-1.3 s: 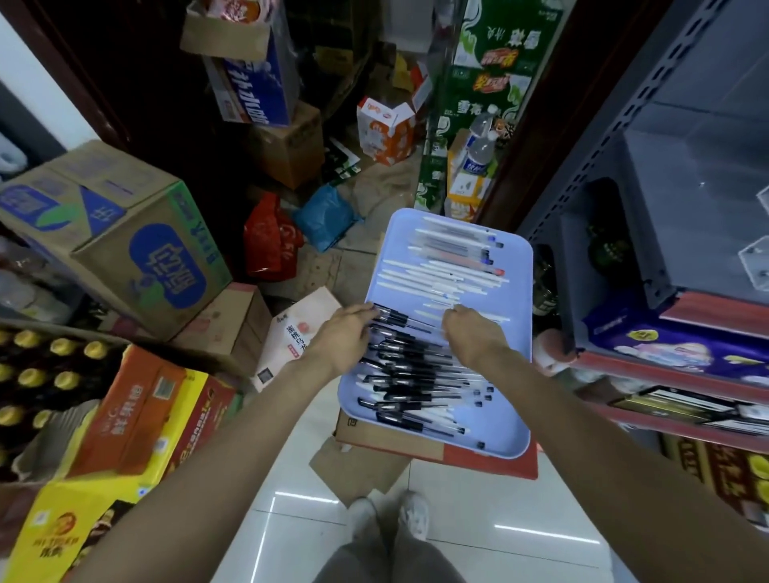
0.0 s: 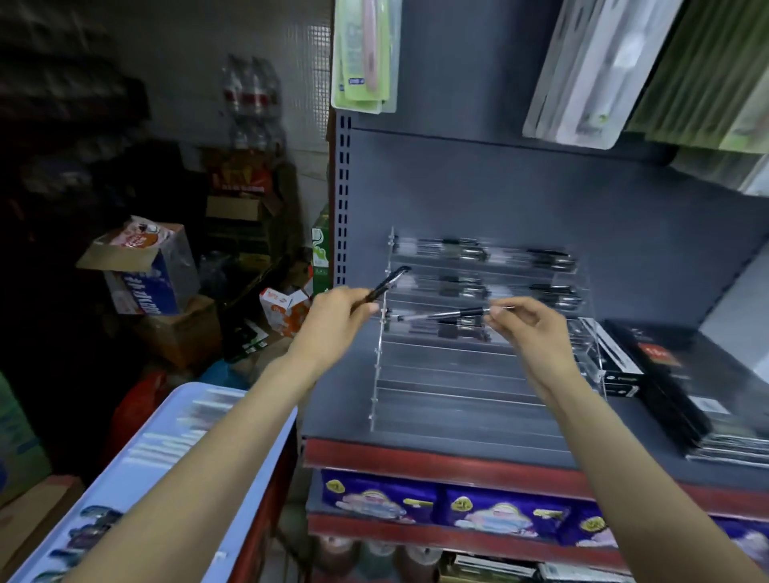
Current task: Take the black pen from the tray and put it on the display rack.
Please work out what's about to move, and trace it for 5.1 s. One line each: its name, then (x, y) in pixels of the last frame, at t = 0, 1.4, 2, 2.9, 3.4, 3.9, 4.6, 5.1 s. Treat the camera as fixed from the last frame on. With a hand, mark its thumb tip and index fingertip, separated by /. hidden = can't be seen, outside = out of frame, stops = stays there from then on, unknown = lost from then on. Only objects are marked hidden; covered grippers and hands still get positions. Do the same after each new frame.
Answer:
black gel pen: (380, 290) (431, 304) (431, 321) hidden hidden hidden hidden hidden
black gel pen: hidden hidden hidden hidden hidden (122, 503) (129, 510) (170, 408)
black gel pen: hidden hidden hidden hidden hidden hidden (117, 516) (158, 409)
left hand: (377, 300)/(374, 320) (421, 302)/(428, 294) (387, 319)/(381, 298) (294, 361)/(301, 356) (53, 504)/(76, 493) (81, 533)/(108, 510) (87, 498)/(97, 497) (156, 401)/(166, 407)
right hand: (490, 310)/(490, 306) (461, 298)/(454, 294) (470, 311)/(467, 311) (350, 360)/(340, 354) (137, 505)/(146, 491) (157, 525)/(162, 520) (149, 514)/(157, 510) (187, 438)/(188, 434)

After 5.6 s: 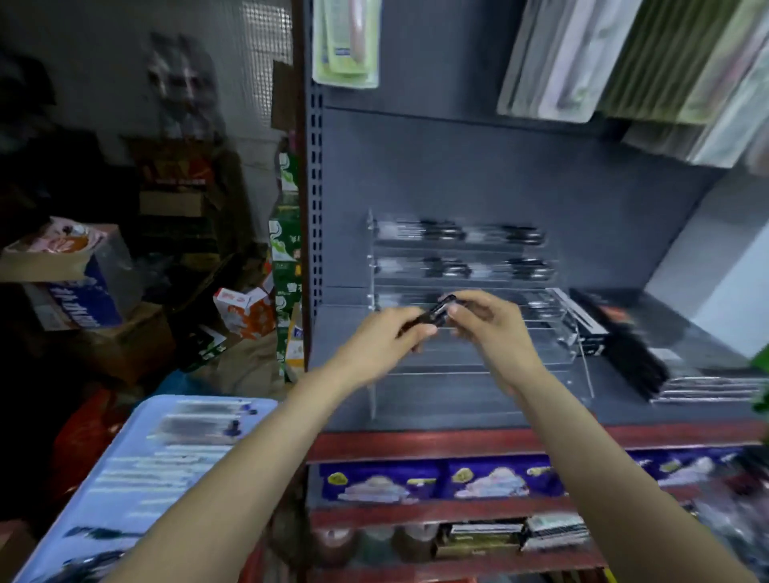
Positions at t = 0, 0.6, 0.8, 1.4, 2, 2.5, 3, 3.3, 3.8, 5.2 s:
black gel pen: (433, 313) (525, 290) (546, 297) (548, 299) (552, 299) (551, 300) hidden hidden hidden hidden
black gel pen: (423, 319) (480, 273) (486, 283) (517, 279) (524, 299) (528, 296) hidden hidden hidden hidden
left hand: (437, 326)/(427, 344) (491, 280)/(487, 284) (494, 284)/(484, 288) (520, 284)/(512, 267) (527, 296)/(524, 291) (530, 291)/(527, 280) (284, 372)/(289, 364) (60, 521)/(77, 511) outside/(79, 559) (230, 392)/(225, 410)
right hand: (448, 308)/(441, 300) (563, 289)/(569, 272) (562, 297)/(555, 282) (569, 297)/(559, 278) (568, 296)/(561, 277) (569, 293)/(566, 275) (326, 376)/(319, 361) (144, 524)/(151, 506) (168, 567)/(159, 564) (256, 449)/(256, 450)

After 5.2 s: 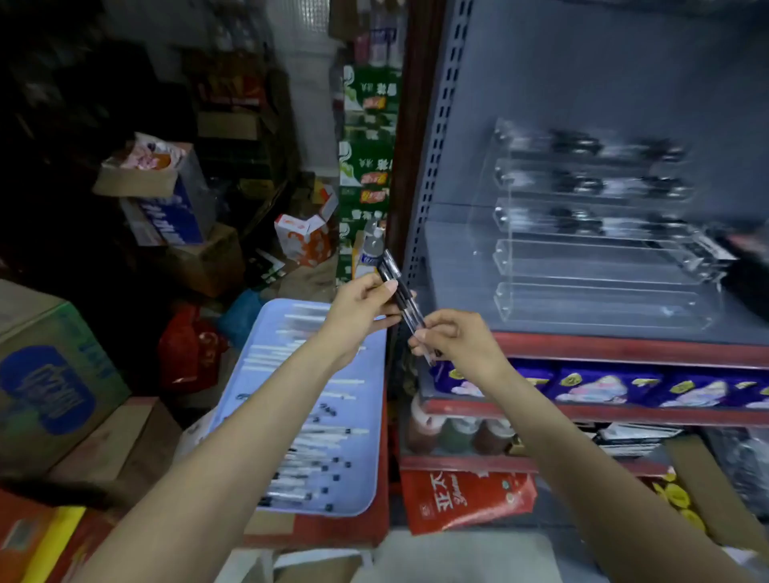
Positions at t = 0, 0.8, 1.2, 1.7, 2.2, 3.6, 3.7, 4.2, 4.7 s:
black gel pen: (408, 303) (708, 175) (686, 224) (684, 226) (691, 230) hidden hidden hidden hidden
black gel pen: (402, 308) (663, 187) (631, 207) (655, 191) (674, 218) hidden hidden hidden hidden
left hand: (394, 284)/(394, 298) (682, 194)/(684, 194) (650, 211)/(648, 211) (667, 191)/(667, 172) (682, 214)/(679, 212) (591, 230)/(601, 224) (526, 253)/(533, 245) (240, 415)/(248, 410) (236, 426)/(247, 417)
right hand: (416, 334)/(421, 333) (718, 224)/(714, 220) (711, 229)/(710, 206) (711, 229)/(707, 204) (708, 231)/(705, 205) (636, 232)/(619, 220) (581, 250)/(562, 240) (315, 414)/(309, 399) (325, 422)/(318, 425)

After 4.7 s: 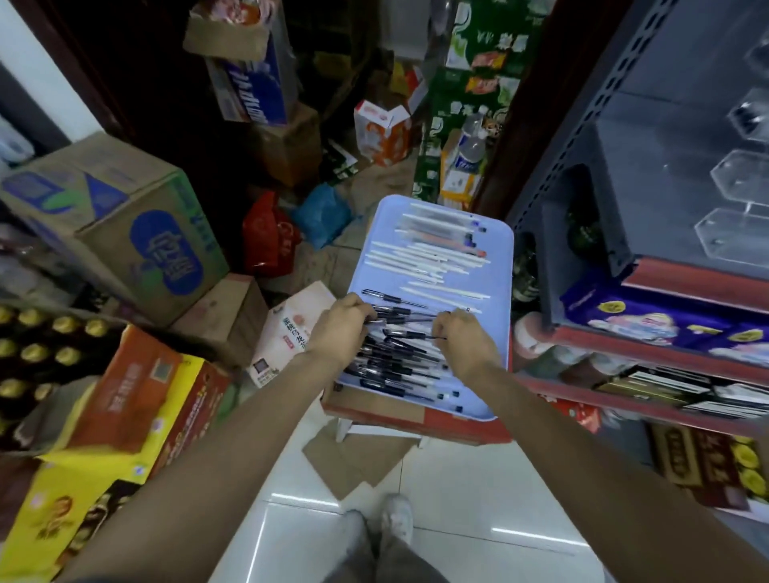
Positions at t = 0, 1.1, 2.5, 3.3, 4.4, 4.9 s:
black gel pen: (402, 314) (760, 163) (766, 186) outside hidden hidden
black gel pen: (402, 321) (752, 160) outside outside outside outside
left hand: (363, 323)/(370, 317) (764, 153)/(763, 175) outside (768, 164)/(734, 135) (766, 164)/(735, 136) outside/(745, 141)
right hand: (450, 335)/(442, 337) (742, 199)/(756, 186) outside outside outside outside

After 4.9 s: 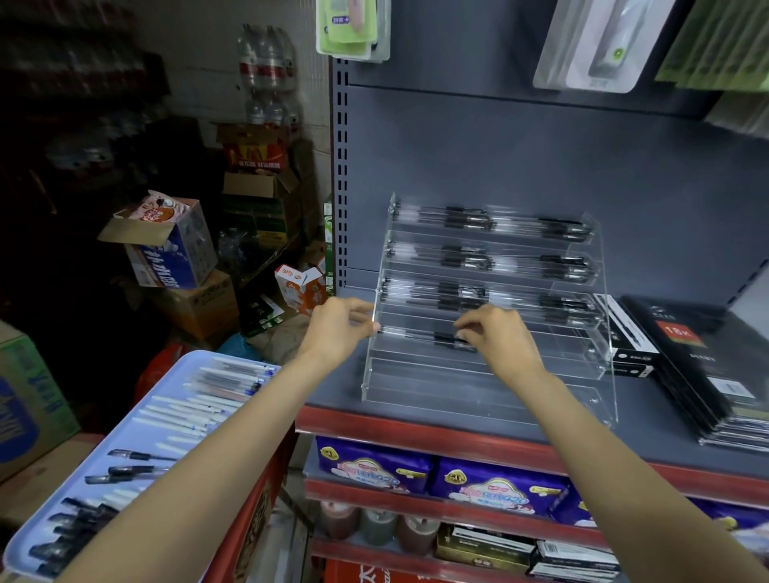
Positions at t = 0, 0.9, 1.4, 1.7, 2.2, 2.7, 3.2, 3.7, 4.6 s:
black gel pen: (142, 456) (142, 456) (144, 454) (127, 432) (168, 382) (392, 321) (441, 323) (432, 337) hidden
black gel pen: hidden (135, 466) (130, 468) (106, 430) (189, 352) (356, 282) (396, 287) (398, 299) (443, 316)
left hand: (379, 323)/(370, 304) (86, 438)/(109, 429) (91, 465)/(105, 465) (88, 424)/(92, 413) (186, 350)/(195, 358) (353, 295)/(357, 307) (385, 291)/(394, 285) (388, 301)/(394, 294) (402, 306)/(402, 281)
right hand: (461, 330)/(455, 324) (170, 451)/(178, 436) (185, 468)/(188, 465) (155, 448)/(163, 457) (196, 359)/(206, 353) (435, 315)/(434, 310) (488, 323)/(485, 317) (479, 337)/(469, 333) (485, 318)/(477, 311)

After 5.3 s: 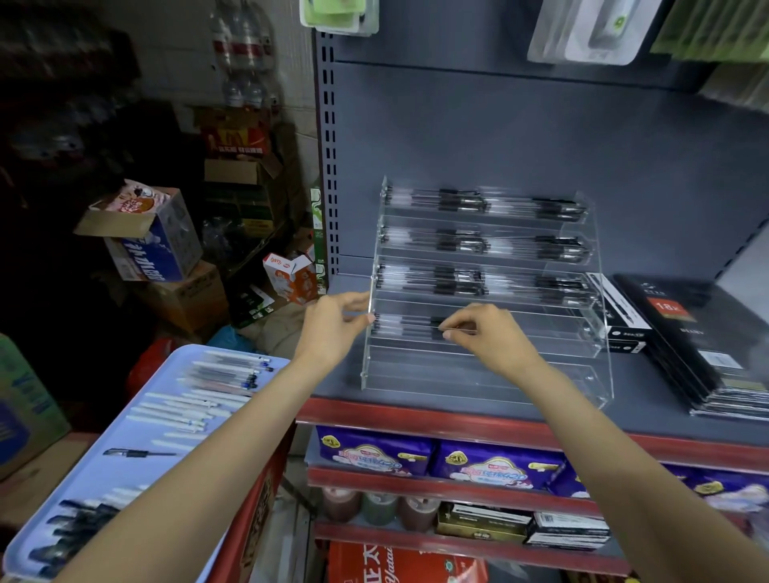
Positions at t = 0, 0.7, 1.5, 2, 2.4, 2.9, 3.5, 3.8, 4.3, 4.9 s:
black gel pen: (138, 453) (138, 453) (135, 477) (132, 448) (107, 399) (252, 317) (431, 308) (423, 316) hidden hidden
black gel pen: hidden hidden hidden (90, 487) (109, 405) (250, 326) (365, 284) (379, 288) (400, 302) (423, 318)
left hand: (374, 313)/(369, 290) (102, 428)/(120, 424) (83, 487)/(94, 480) (75, 466)/(76, 471) (84, 375)/(95, 375) (269, 325)/(252, 344) (358, 286)/(374, 281) (377, 291)/(387, 281) (397, 302)/(398, 300) (378, 307)/(366, 287)
right hand: (445, 332)/(439, 329) (181, 434)/(182, 421) (186, 474)/(187, 468) (170, 465)/(169, 463) (138, 422)/(131, 421) (290, 344)/(299, 327) (481, 303)/(478, 299) (463, 314)/(463, 312) (460, 296)/(454, 292) (465, 314)/(461, 312)

